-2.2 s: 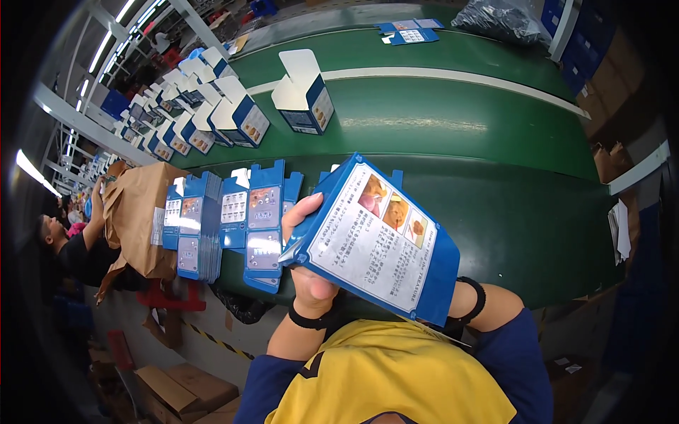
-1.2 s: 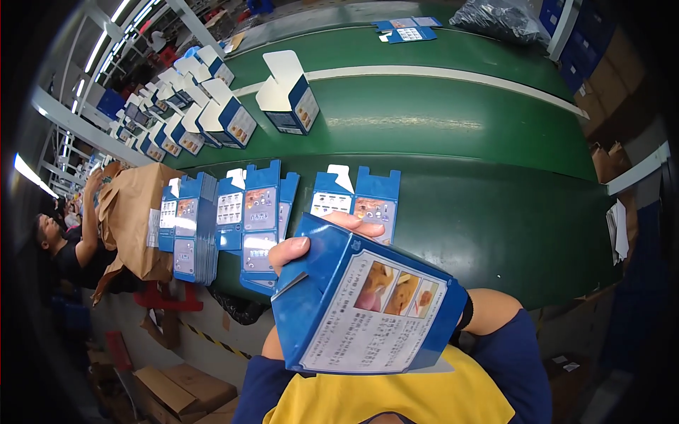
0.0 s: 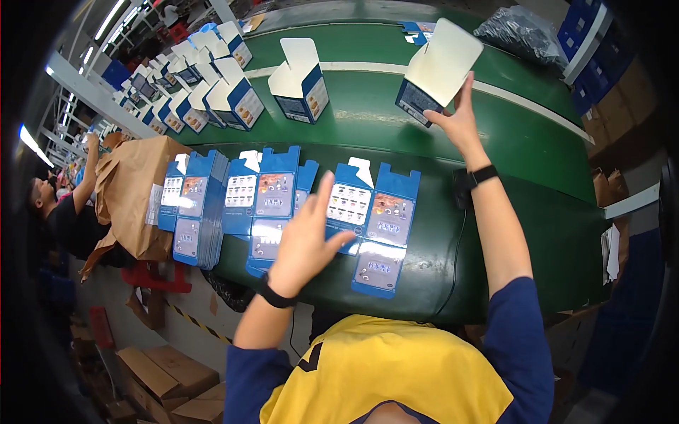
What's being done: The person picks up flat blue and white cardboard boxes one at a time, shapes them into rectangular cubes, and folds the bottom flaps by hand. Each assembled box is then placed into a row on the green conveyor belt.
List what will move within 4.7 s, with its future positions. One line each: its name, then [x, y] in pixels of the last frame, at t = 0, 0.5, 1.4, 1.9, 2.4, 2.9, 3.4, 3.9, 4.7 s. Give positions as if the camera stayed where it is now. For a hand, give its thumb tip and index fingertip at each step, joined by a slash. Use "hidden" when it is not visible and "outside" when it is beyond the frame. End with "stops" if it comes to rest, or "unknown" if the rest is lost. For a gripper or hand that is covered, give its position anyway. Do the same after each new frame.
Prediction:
blue and white cardboard box: [430, 85] [416, 88] stops
blue and white cardboard box: [371, 219] [381, 224] [444, 187] [453, 170] [461, 155] [434, 144] [417, 156] [437, 158] [416, 104]
blue and white cardboard box: hidden hidden [384, 246] [384, 246] [384, 246] [384, 246] [384, 246] [384, 246] [381, 229]
left hand: [351, 239]/[331, 176] [353, 245]/[342, 188] [409, 263]/[431, 124] [423, 202]/[410, 115] [442, 203]/[448, 172] [423, 205]/[429, 152] [410, 212]/[435, 144] [430, 220]/[452, 164] [369, 221]/[356, 165]
right hand: [423, 111]/[466, 75] [412, 222]/[433, 186] [435, 194]/[484, 96] [454, 229]/[488, 110] [492, 156]/[493, 102] [445, 177]/[447, 129] [412, 185]/[417, 143] [504, 138]/[472, 108] [416, 128]/[446, 91]

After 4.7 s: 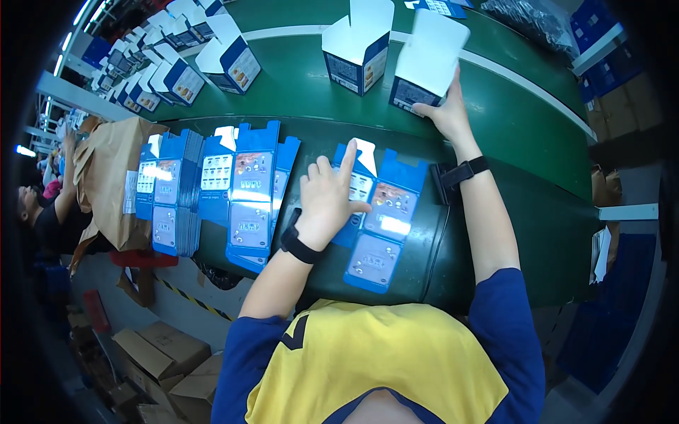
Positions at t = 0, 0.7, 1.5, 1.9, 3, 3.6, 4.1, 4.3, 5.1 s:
blue and white cardboard box: [424, 72] [401, 66] stops
blue and white cardboard box: [373, 212] [384, 211] [397, 145] [409, 173] [450, 188] [429, 202] [424, 222] [454, 219] [425, 61]
blue and white cardboard box: hidden hidden [395, 267] [395, 267] [395, 267] [395, 267] [395, 267] [395, 267] [385, 210]
left hand: [360, 202]/[347, 139] [357, 189]/[325, 143] [355, 125]/[337, 98] [384, 178]/[378, 136] [422, 217]/[431, 184] [408, 238]/[414, 177] [394, 242]/[433, 191] [418, 232]/[448, 169] [355, 211]/[342, 149]
right hand: [420, 98]/[459, 61] [429, 208]/[454, 163] [400, 200]/[420, 116] [412, 221]/[442, 100] [466, 185]/[478, 103] [423, 202]/[433, 136] [412, 214]/[410, 149] [485, 204]/[467, 119] [410, 97]/[461, 53]

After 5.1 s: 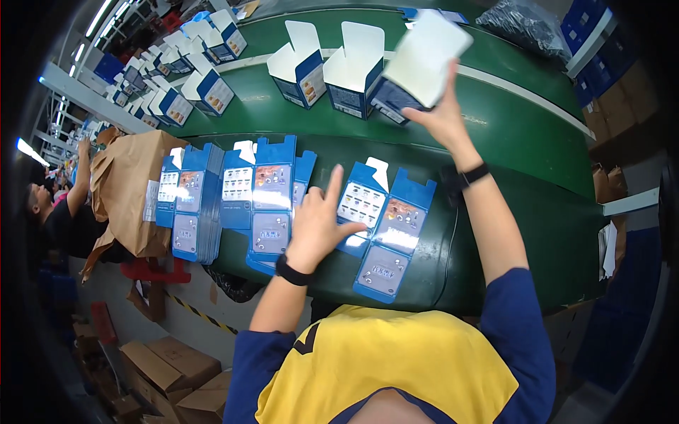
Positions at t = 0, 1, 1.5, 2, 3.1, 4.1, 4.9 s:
blue and white cardboard box: [416, 74] [355, 68] stops
blue and white cardboard box: [382, 225] [361, 189] [413, 174] [403, 201] [407, 211] [449, 212] [416, 70]
blue and white cardboard box: [261, 197] [261, 197] [261, 197] [261, 197] [261, 197] [261, 197] [300, 195]
left hand: [353, 227]/[337, 165] [338, 161]/[309, 135] [404, 229]/[388, 157] [378, 224]/[356, 157] [403, 250]/[396, 193] [419, 252]/[449, 207] [294, 211]/[262, 159]
right hand: [403, 111]/[450, 61] [388, 211]/[378, 179] [401, 207]/[446, 112] [430, 256]/[456, 117] [404, 211]/[405, 154] [483, 167]/[450, 120] [403, 111]/[441, 76]

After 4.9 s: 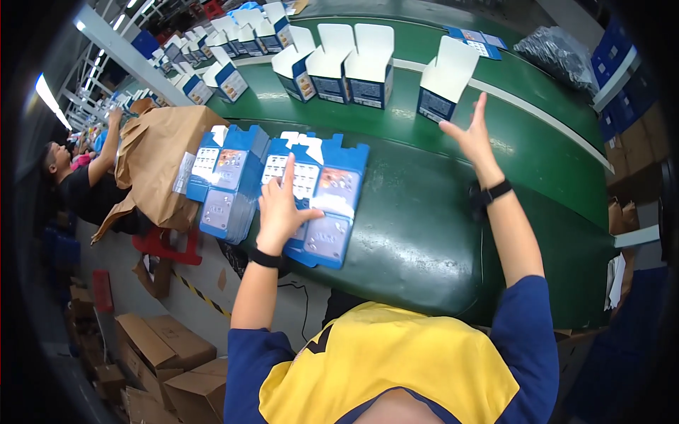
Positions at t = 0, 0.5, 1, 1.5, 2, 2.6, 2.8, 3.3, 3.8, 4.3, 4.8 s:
blue and white cardboard box: [318, 197] [385, 203] [410, 193] [456, 202] [463, 210] [472, 222] [463, 218] [451, 231] [475, 239] [461, 225] [472, 93]
left hand: [312, 212]/[286, 155] [354, 208]/[337, 150] [377, 176]/[331, 141] [438, 210]/[410, 145] [437, 258]/[413, 171] [452, 261]/[457, 208] [450, 268]/[450, 212] [435, 273]/[452, 209] [459, 279]/[468, 185] [428, 264]/[473, 296] [386, 217]/[352, 163]
right hand: [438, 126]/[483, 93] [424, 196]/[441, 167] [441, 205]/[469, 151] [455, 223]/[486, 145] [493, 277]/[521, 142] [511, 211]/[503, 135] [488, 206]/[488, 137] [452, 221]/[455, 170] [498, 207]/[474, 161] [505, 197]/[460, 161] [466, 127]/[506, 92]

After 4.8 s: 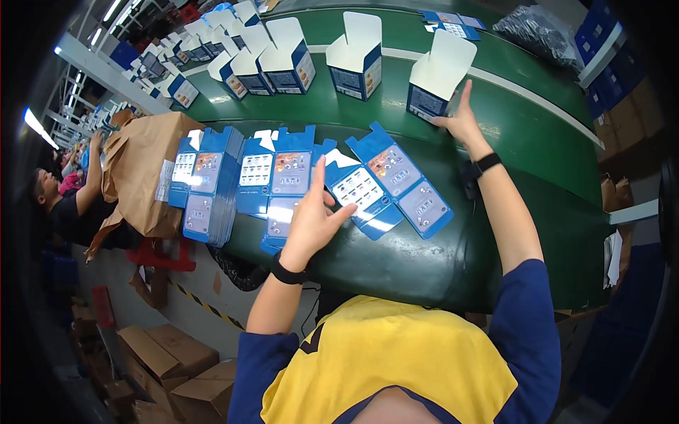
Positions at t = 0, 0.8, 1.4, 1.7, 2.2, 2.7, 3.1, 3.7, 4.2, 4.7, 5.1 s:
blue and white cardboard box: [436, 83] [386, 72] stops
blue and white cardboard box: [380, 188] [348, 198] [426, 207] [413, 209] [429, 190] [435, 182] [438, 196] [515, 133] [444, 80] [409, 72] [409, 72]
blue and white cardboard box: [278, 183] [278, 183] [278, 183] [278, 183] [278, 183] [278, 183] [278, 183] [278, 183] [284, 182] [350, 203] [337, 209]
left hand: [353, 213]/[318, 163] [322, 162]/[304, 137] [425, 293]/[416, 190] [398, 231]/[379, 159] [398, 222]/[402, 183] [403, 223]/[388, 176] [392, 231]/[392, 181] [402, 275]/[422, 191] [283, 188]/[257, 140] [331, 203]/[296, 156] [320, 173]/[285, 140]
right hand: [432, 117]/[471, 78] [385, 245]/[385, 186] [414, 242]/[457, 122] [414, 272]/[464, 125] [442, 195]/[440, 119] [424, 221]/[418, 164] [398, 206]/[396, 161] [485, 182]/[457, 121] [443, 106]/[469, 82] [392, 187]/[412, 156] [383, 240]/[368, 206]

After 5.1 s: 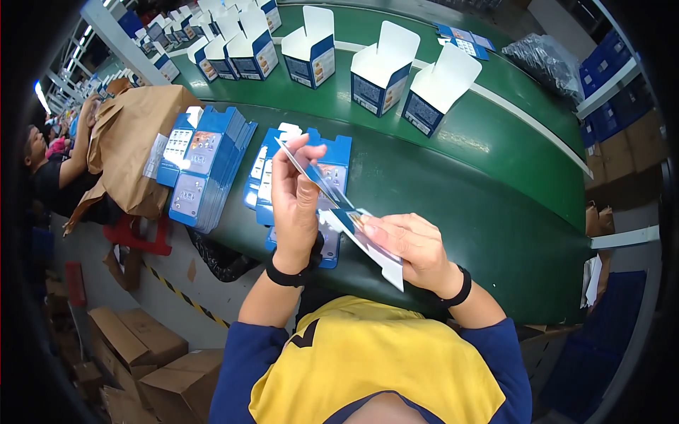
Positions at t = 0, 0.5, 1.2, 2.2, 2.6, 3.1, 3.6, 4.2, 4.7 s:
blue and white cardboard box: [342, 212] [430, 203] [429, 218] [419, 206] [418, 221] [453, 215] [462, 94] [438, 87] [438, 87]
blue and white cardboard box: [308, 191] [308, 191] [308, 191] [308, 191] [308, 191] [308, 191] [307, 186] [394, 169] [409, 184]
left hand: [331, 174]/[297, 134] [430, 273]/[431, 211] [389, 225]/[383, 178] [405, 235]/[414, 189] [402, 243]/[433, 197] [419, 263]/[446, 198] [299, 200]/[279, 149] [346, 168]/[323, 137] [376, 221]/[393, 176]
right hand: [381, 249]/[374, 213] [425, 219]/[470, 138] [451, 266]/[458, 139] [419, 213]/[426, 159] [414, 225]/[416, 171] [499, 177]/[475, 129] [442, 117]/[495, 95] [410, 199]/[403, 160] [405, 221]/[456, 129]

